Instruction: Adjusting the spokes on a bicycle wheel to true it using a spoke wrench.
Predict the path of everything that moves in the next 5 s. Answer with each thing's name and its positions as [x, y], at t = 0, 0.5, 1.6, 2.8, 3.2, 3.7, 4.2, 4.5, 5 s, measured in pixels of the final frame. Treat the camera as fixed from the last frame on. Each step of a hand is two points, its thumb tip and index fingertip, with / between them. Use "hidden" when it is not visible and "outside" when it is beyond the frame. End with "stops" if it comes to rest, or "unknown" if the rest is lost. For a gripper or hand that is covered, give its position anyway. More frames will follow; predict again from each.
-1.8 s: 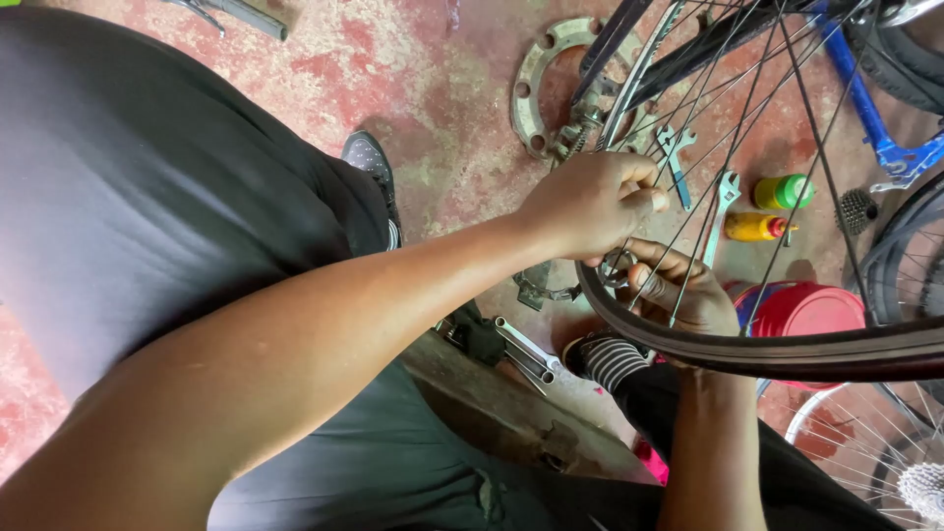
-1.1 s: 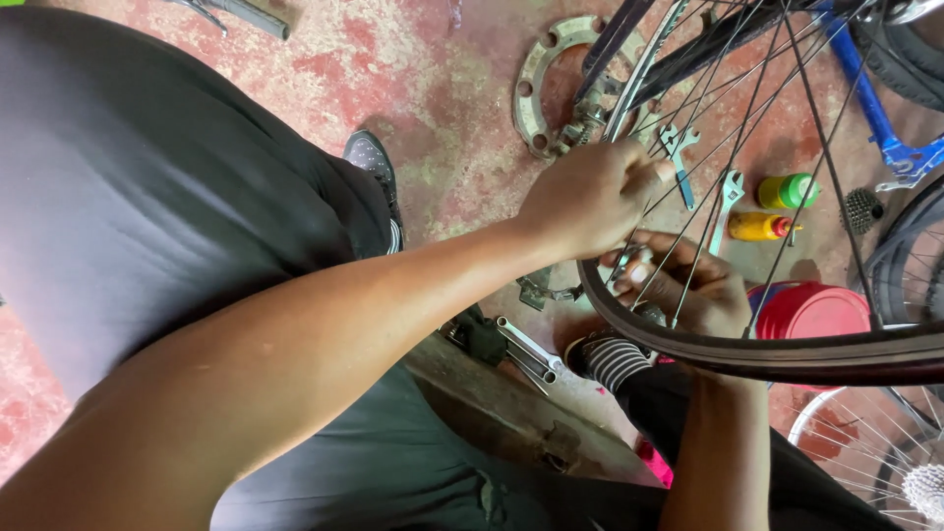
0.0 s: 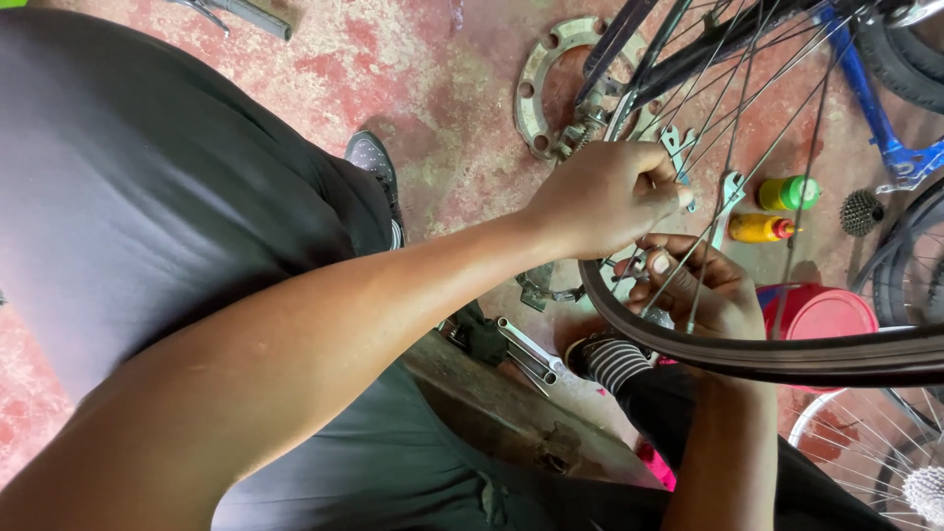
bicycle wheel with dark rim: [774, 187] [779, 189] [780, 188] [779, 186] [780, 187] [778, 187] [784, 183] [782, 183] [794, 186]
round metal spoke wrench: [639, 264] [654, 255] [620, 270] [616, 269] [620, 267] [623, 271] [630, 277] [627, 275] [626, 269]
left hand: [675, 202]/[672, 208] [635, 205]/[642, 201] [664, 213]/[658, 221] [662, 210]/[660, 219] [664, 213]/[657, 221] [670, 214]/[659, 226] [688, 231]/[667, 241] [677, 216]/[658, 224] [694, 175]/[658, 153]
right hand: [653, 261]/[646, 248] [647, 254]/[652, 235] [628, 276]/[624, 253] [628, 273]/[626, 251] [636, 261]/[626, 243] [659, 270]/[629, 249] [651, 279]/[624, 256] [639, 282]/[634, 258] [634, 285]/[628, 250]

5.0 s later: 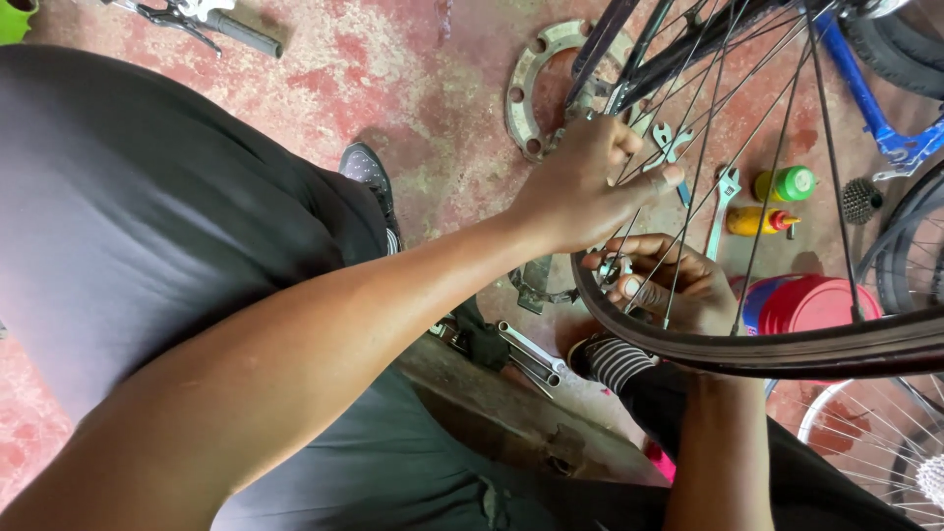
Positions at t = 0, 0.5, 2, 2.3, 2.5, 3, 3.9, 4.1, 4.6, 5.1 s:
round metal spoke wrench: [614, 270] [621, 270] [607, 271] [605, 269] [614, 266] [608, 268] [654, 253] stops
left hand: [670, 175]/[637, 154] [675, 159]/[629, 152] [638, 213]/[626, 170] [640, 219]/[626, 171] [641, 218]/[625, 172] [641, 222]/[626, 175] [661, 135]/[668, 176] [649, 129]/[639, 168] [672, 154]/[638, 159] [677, 132]/[666, 181]
right hand: [622, 286]/[615, 250] [627, 281]/[621, 249] [601, 269]/[623, 250] [596, 255]/[610, 251] [592, 263]/[618, 252] [603, 268]/[614, 251] [668, 233]/[666, 236] stops

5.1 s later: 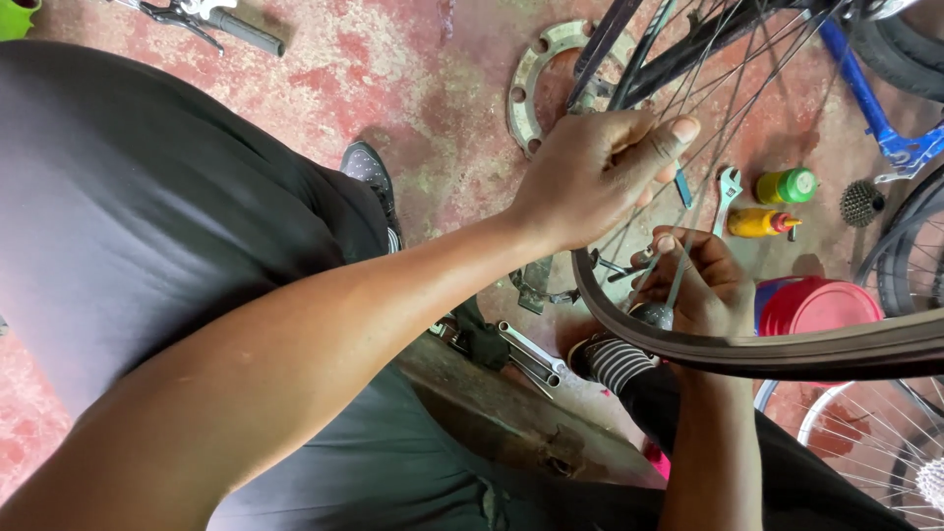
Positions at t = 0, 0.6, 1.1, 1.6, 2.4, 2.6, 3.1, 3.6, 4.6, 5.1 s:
bicycle wheel with dark rim: [770, 181] [771, 183] [771, 183] [776, 184] [780, 184] [779, 186] [779, 187] [782, 187] [816, 196] [829, 191]
round metal spoke wrench: [649, 254] [680, 271] hidden hidden [674, 268] [669, 261] [666, 252] [662, 254] [685, 243] [683, 237]
left hand: [680, 130]/[669, 179] [666, 134]/[654, 173] [658, 139]/[650, 172] [645, 157]/[633, 178] [669, 173]/[665, 192] [700, 172]/[695, 191] [683, 134]/[646, 170] [679, 137]/[646, 167] [672, 149]/[649, 161] [684, 168]/[651, 148]
right hand: [666, 234]/[662, 236] [664, 271]/[657, 265] [674, 288]/[650, 273] [631, 303]/[619, 310] [636, 265]/[633, 251] [649, 263]/[647, 237] [644, 250]/[667, 230] [642, 258]/[672, 245] [674, 240]/[687, 227] [677, 237]/[687, 224]

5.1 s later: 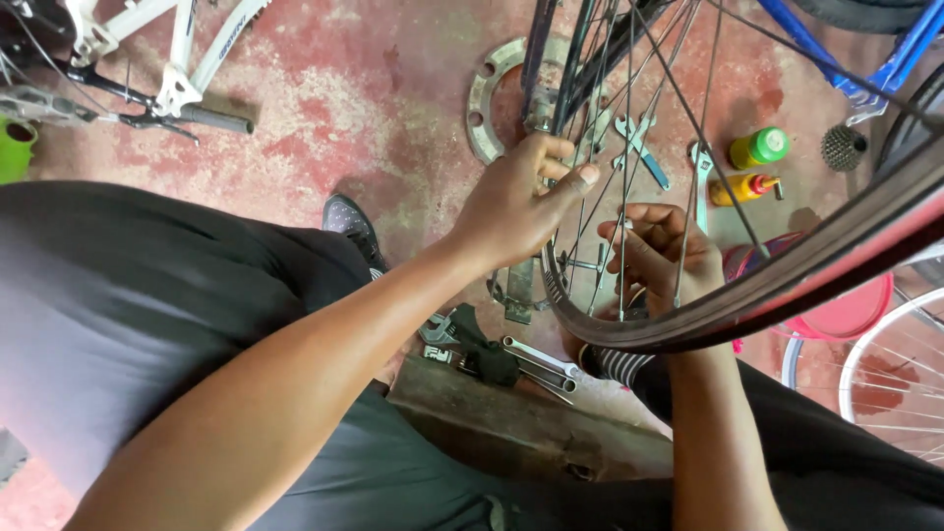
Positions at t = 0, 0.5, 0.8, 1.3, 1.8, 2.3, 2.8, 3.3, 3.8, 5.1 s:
bicycle wheel with dark rim: [730, 159] [741, 163] [743, 165] [726, 161] [680, 171] [670, 164] [674, 165] [684, 165] [676, 167] [688, 168]
round metal spoke wrench: [624, 227] [620, 231] [623, 229] [618, 229] [620, 231] [613, 232] [608, 234] stops
left hand: [589, 168]/[567, 153] [590, 137]/[588, 157] [583, 139]/[577, 155] [584, 145]/[564, 142] [589, 163]/[574, 165] [578, 160]/[575, 173] [582, 180]/[578, 194] [556, 193]/[565, 199] [569, 176]/[562, 199] [562, 213]/[562, 196]
right hand: [615, 229]/[626, 214] [615, 228]/[626, 218] [616, 226]/[627, 215] [606, 228]/[620, 212] [613, 236]/[624, 221] [606, 237]/[615, 221] [602, 241]/[609, 220] stops

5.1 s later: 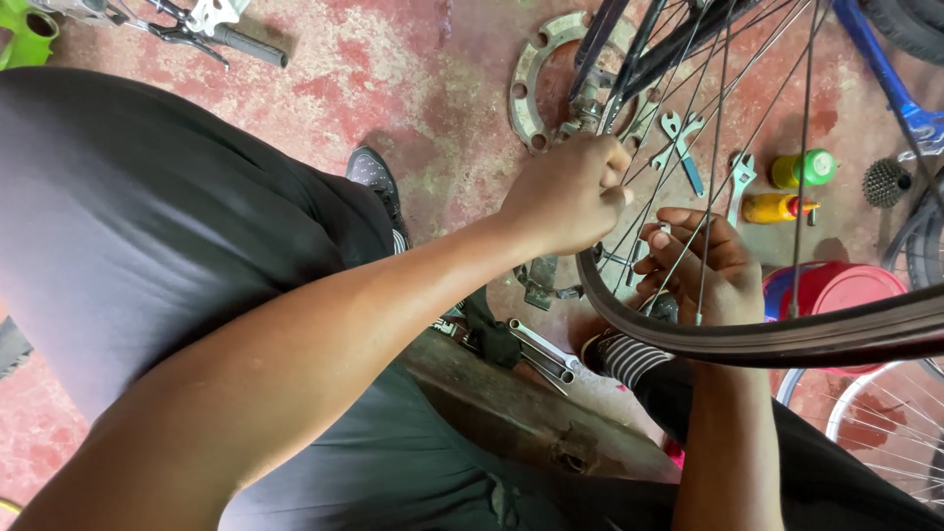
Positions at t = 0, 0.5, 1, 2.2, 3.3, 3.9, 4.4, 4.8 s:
round metal spoke wrench: [662, 232] [668, 230] [662, 230] [627, 246] [620, 250] [614, 255] stops
left hand: [622, 200]/[623, 182] [626, 181]/[632, 181] [637, 173]/[634, 168] [661, 211]/[640, 189] stops
right hand: [653, 236]/[664, 217] [657, 231]/[673, 214] [651, 230]/[668, 217] [617, 256]/[642, 229] [614, 244]/[626, 233] stops

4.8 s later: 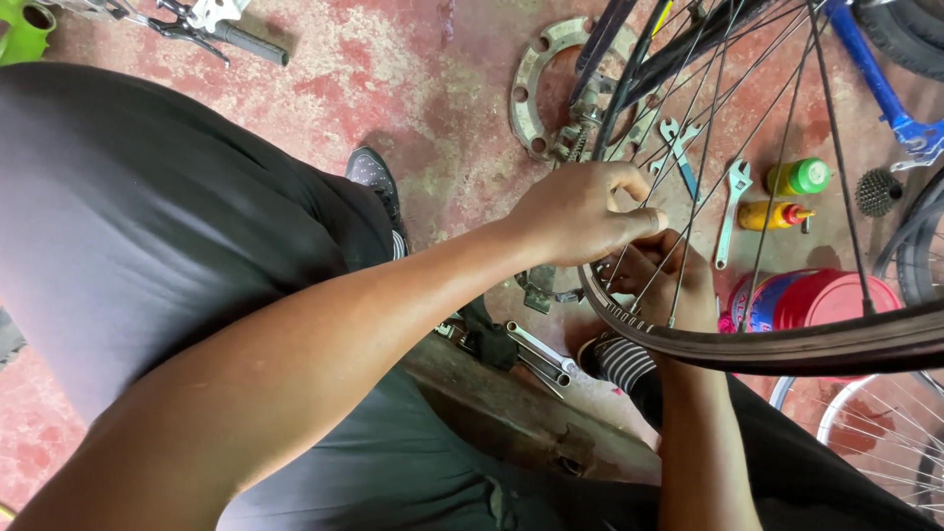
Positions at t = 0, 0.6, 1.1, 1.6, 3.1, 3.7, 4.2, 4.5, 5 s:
round metal spoke wrench: [611, 264] [617, 256] [613, 260] [607, 266] [617, 250] [611, 254] [613, 248] [615, 250] [620, 242]
left hand: [670, 220]/[647, 202] [671, 218]/[645, 203] [669, 222]/[646, 203] [679, 226]/[651, 208] [608, 248]/[628, 251] [610, 275]/[610, 257] [611, 264]/[608, 251] [611, 263]/[593, 255] [607, 273]/[594, 266]

